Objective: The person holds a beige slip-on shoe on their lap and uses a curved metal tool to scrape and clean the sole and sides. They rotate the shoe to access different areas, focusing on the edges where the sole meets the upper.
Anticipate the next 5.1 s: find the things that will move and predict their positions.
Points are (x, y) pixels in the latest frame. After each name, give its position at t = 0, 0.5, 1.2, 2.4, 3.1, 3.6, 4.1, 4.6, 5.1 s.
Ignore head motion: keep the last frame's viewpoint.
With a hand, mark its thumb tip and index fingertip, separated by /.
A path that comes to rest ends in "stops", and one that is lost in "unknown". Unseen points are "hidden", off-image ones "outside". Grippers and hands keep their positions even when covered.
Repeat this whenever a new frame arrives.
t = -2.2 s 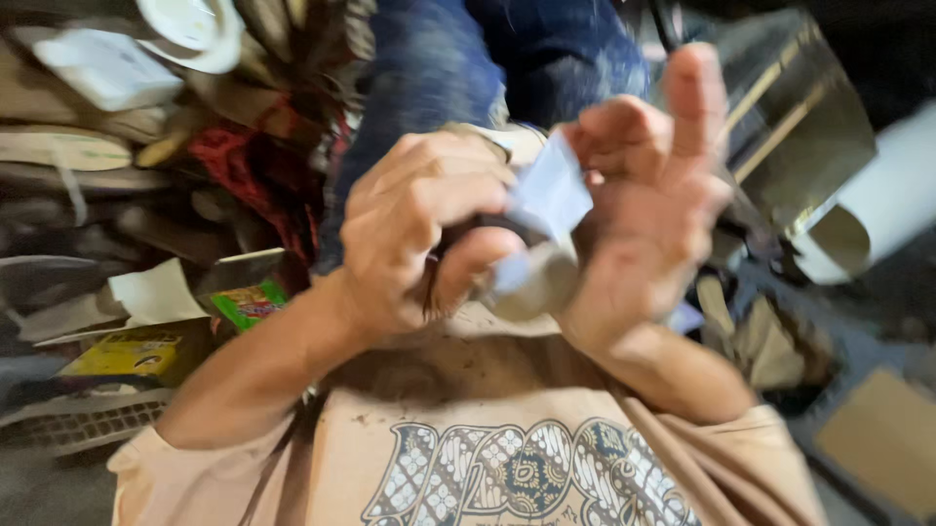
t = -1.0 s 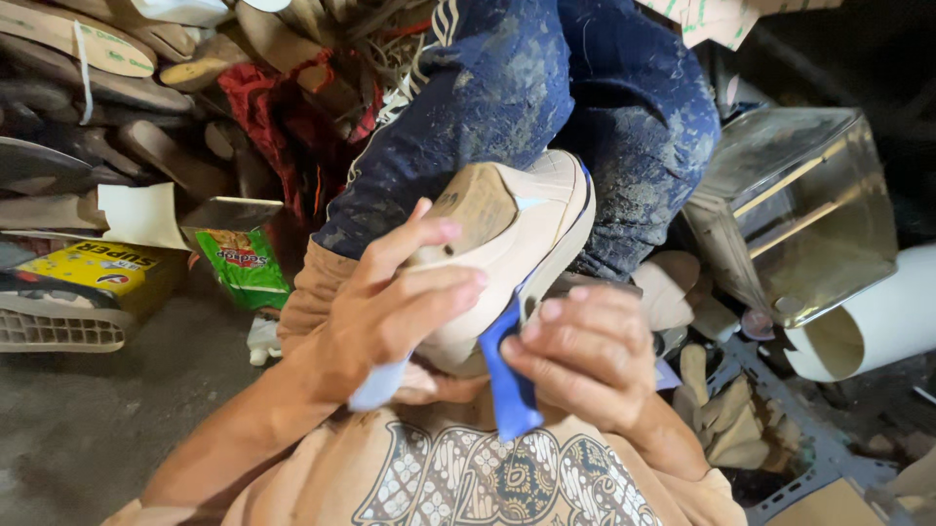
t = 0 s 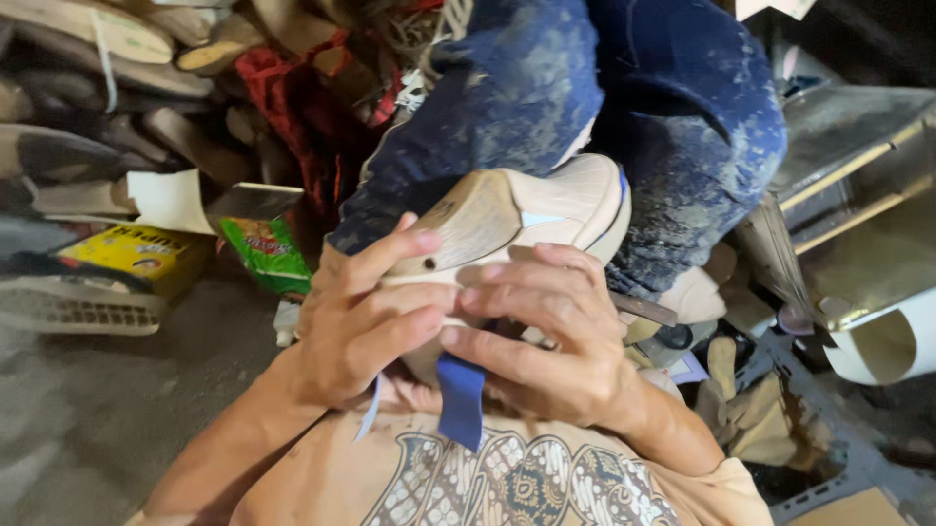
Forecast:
beige slip-on shoe on a wooden last: (512, 241) (490, 269) (518, 259) (526, 255) (501, 273) (578, 238) (542, 275) (498, 301) (528, 304)
blue strip: (461, 387) (671, 253) (750, 266) (847, 253) (824, 282) outside hidden hidden hidden
blue strip: (370, 409) (342, 384) (389, 346) (347, 249) (340, 227) (394, 192) hidden hidden hidden
left hand: (436, 388)/(434, 326) (447, 395)/(409, 314) (468, 350)/(450, 289) (484, 335)/(561, 243) (477, 350)/(573, 267) (523, 309)/(625, 214) (458, 388)/(464, 238) (474, 406)/(448, 305) (530, 438)/(520, 329)
right hand: (454, 364)/(449, 342) (749, 248)/(720, 234) outside outside (756, 284)/(711, 271) outside unknown

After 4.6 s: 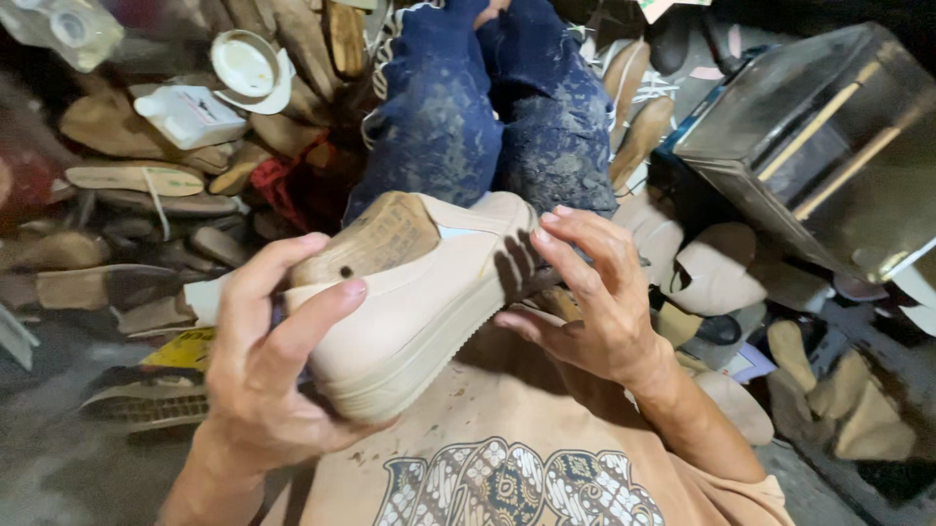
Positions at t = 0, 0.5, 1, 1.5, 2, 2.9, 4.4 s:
beige slip-on shoe on a wooden last: (417, 300) (439, 296) (435, 298) (428, 306) (468, 211) (495, 196) (494, 225)
left hand: (414, 393)/(352, 304) (467, 414)/(409, 310) (484, 414)/(430, 307) (463, 397)/(419, 331) (437, 282)/(410, 212) (495, 257)/(527, 168) (505, 302)/(493, 221)
right hand: (499, 326)/(543, 253) (469, 395)/(492, 325) (463, 392)/(484, 343) (451, 382)/(469, 228) (606, 264)/(672, 192) (564, 250)/(584, 215) (623, 267)/(697, 186)

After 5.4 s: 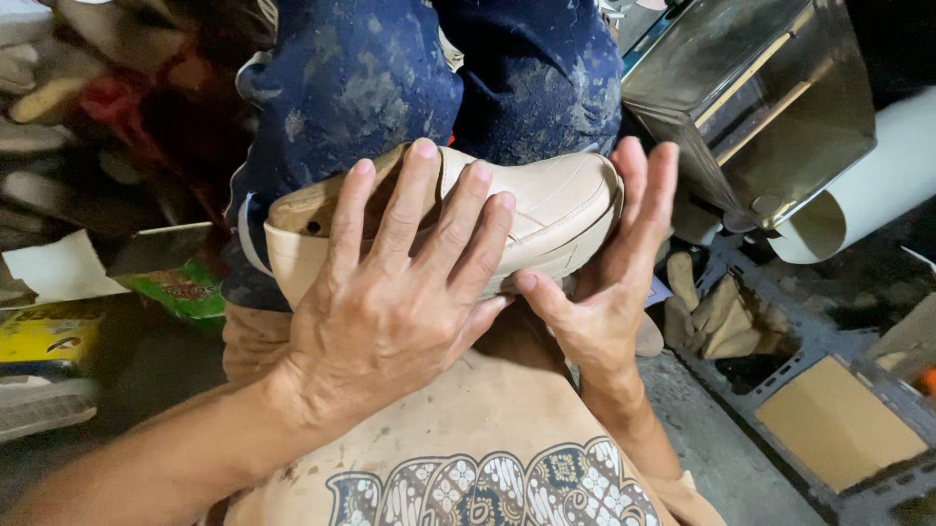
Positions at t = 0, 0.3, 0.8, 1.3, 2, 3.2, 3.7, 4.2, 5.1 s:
beige slip-on shoe on a wooden last: (461, 226) (450, 233) (446, 248) (526, 390) (322, 270) (406, 346) (394, 322) (385, 285) (381, 259)
blue strip: hidden hidden hidden hidden (287, 321) (487, 368) (469, 364) (665, 123) (817, 124)
left hand: (500, 302)/(505, 207) (445, 333)/(408, 185) (367, 327)/(312, 176) outside/(502, 414) (290, 409)/(135, 336) (402, 499)/(384, 390) (388, 463)/(332, 383) (356, 434)/(285, 387) (314, 342)/(277, 286)
right hand: (530, 286)/(678, 166) (532, 290)/(679, 158) (569, 286)/(659, 138) (551, 451)/(734, 321) (513, 258)/(548, 176) outside/(404, 489) (585, 346)/(554, 339) (814, 88)/(816, 108) (803, 99)/(760, 167)

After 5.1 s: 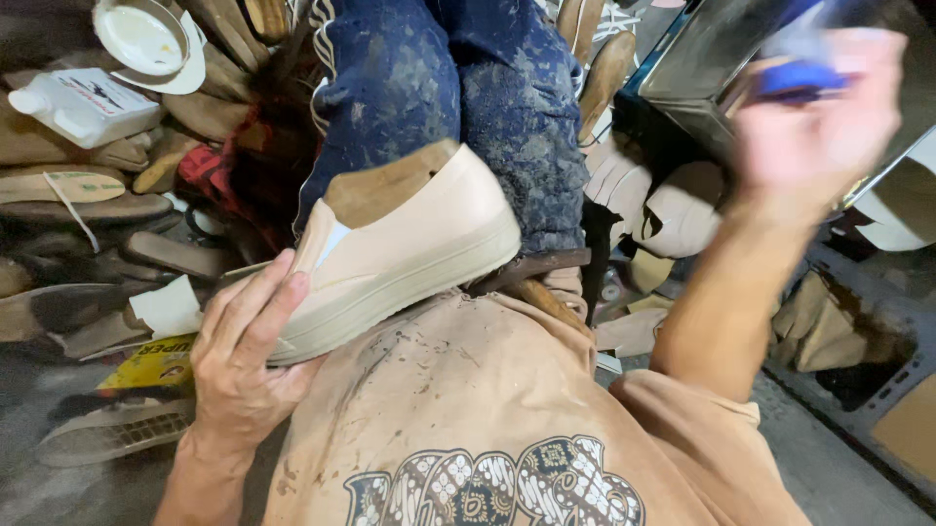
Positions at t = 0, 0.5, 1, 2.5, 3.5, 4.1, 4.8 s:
beige slip-on shoe on a wooden last: (388, 263) (361, 243) (360, 304) (511, 299) (396, 354) (370, 243) (356, 256)
blue strip: (797, 73) outside hidden hidden hidden hidden hidden
left hand: (334, 341)/(295, 289) (317, 343)/(254, 274) (345, 449)/(291, 357) (519, 408)/(518, 336) (407, 438)/(339, 390) (309, 372)/(246, 300) (335, 370)/(275, 294)
right hand: (781, 52)/(743, 127) (695, 13)/(740, 36) unknown

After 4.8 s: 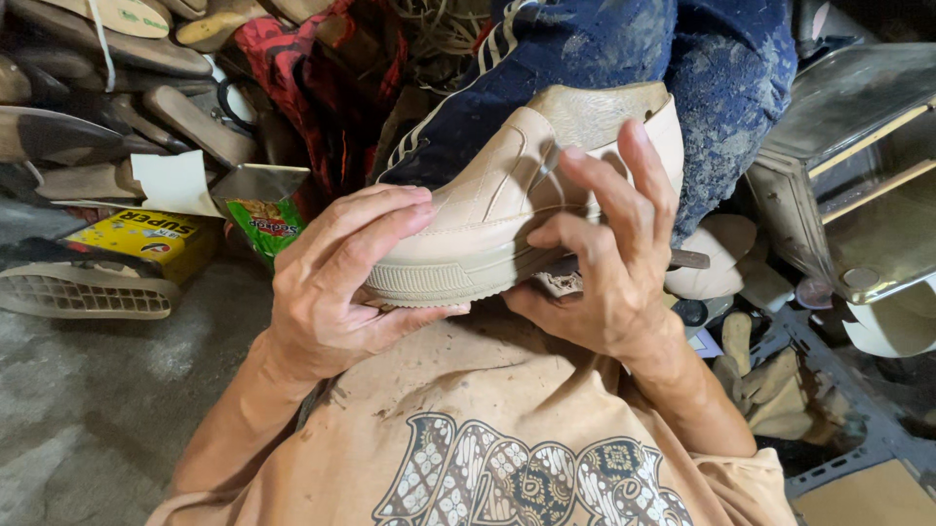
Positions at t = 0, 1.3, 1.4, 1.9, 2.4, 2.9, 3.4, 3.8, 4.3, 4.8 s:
beige slip-on shoe on a wooden last: (512, 205) (544, 196) (541, 196) (521, 200) (530, 196) (535, 203) (552, 201) (558, 197) (546, 221) (555, 237)
cobbler's hammer with curved metal head: (680, 259) (680, 259) (680, 259) (680, 259) (680, 259) (680, 259) (680, 259) (680, 259) (649, 278) (630, 290)
left hand: (459, 316)/(425, 217) (491, 326)/(444, 220) (495, 333)/(446, 225) (480, 328)/(445, 234) (480, 319)/(443, 229) (483, 316)/(437, 230) (500, 301)/(462, 212) (522, 299)/(474, 203) (501, 310)/(456, 225) (540, 270)/(503, 216)
right hand: (505, 285)/(547, 234) (501, 315)/(546, 248) (505, 303)/(535, 247) (501, 286)/(532, 272) (503, 266)/(546, 257) (488, 283)/(520, 238) (614, 260)/(746, 169) (633, 257)/(747, 185) (633, 252)/(723, 176) (624, 313)/(654, 330)

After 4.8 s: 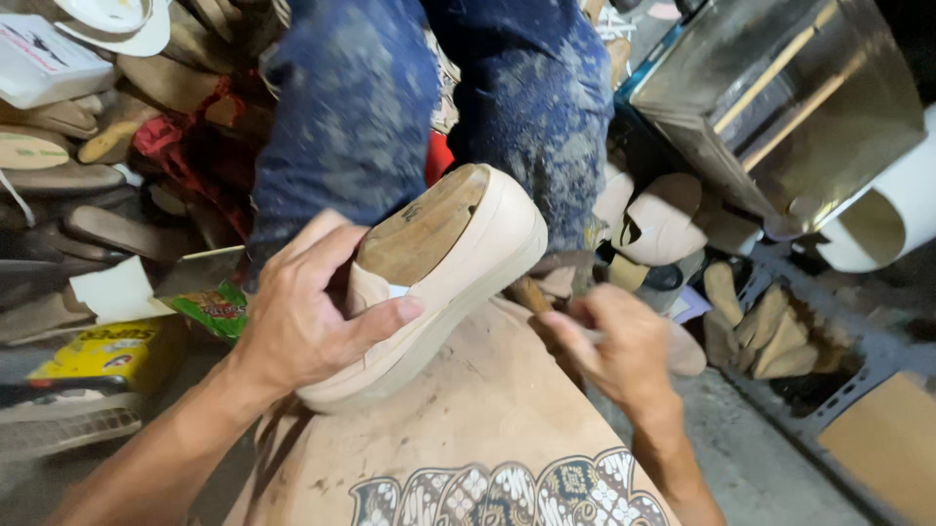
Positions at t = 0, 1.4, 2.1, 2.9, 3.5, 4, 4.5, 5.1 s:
beige slip-on shoe on a wooden last: (431, 278) (479, 149) (463, 140) (475, 131) (461, 116) (473, 129) (469, 121) (468, 131)
cobbler's hammer with curved metal head: (544, 300) (725, 332) (861, 406) (665, 363) (645, 300) (663, 328) (638, 295) (651, 313)
left hand: (419, 317)/(377, 269) (502, 135)/(390, 65) (462, 117)/(410, 70) (499, 127)/(421, 87) (506, 138)/(430, 111) (495, 131)/(427, 96) (498, 132)/(430, 103) (484, 140)/(422, 110)
right hand: (551, 321)/(587, 328) (687, 316)/(688, 296) (820, 413)/(763, 406) (570, 318)/(598, 275) (550, 280)/(562, 254) (570, 302)/(591, 269) (562, 260)/(576, 239) (558, 298)/(574, 265)

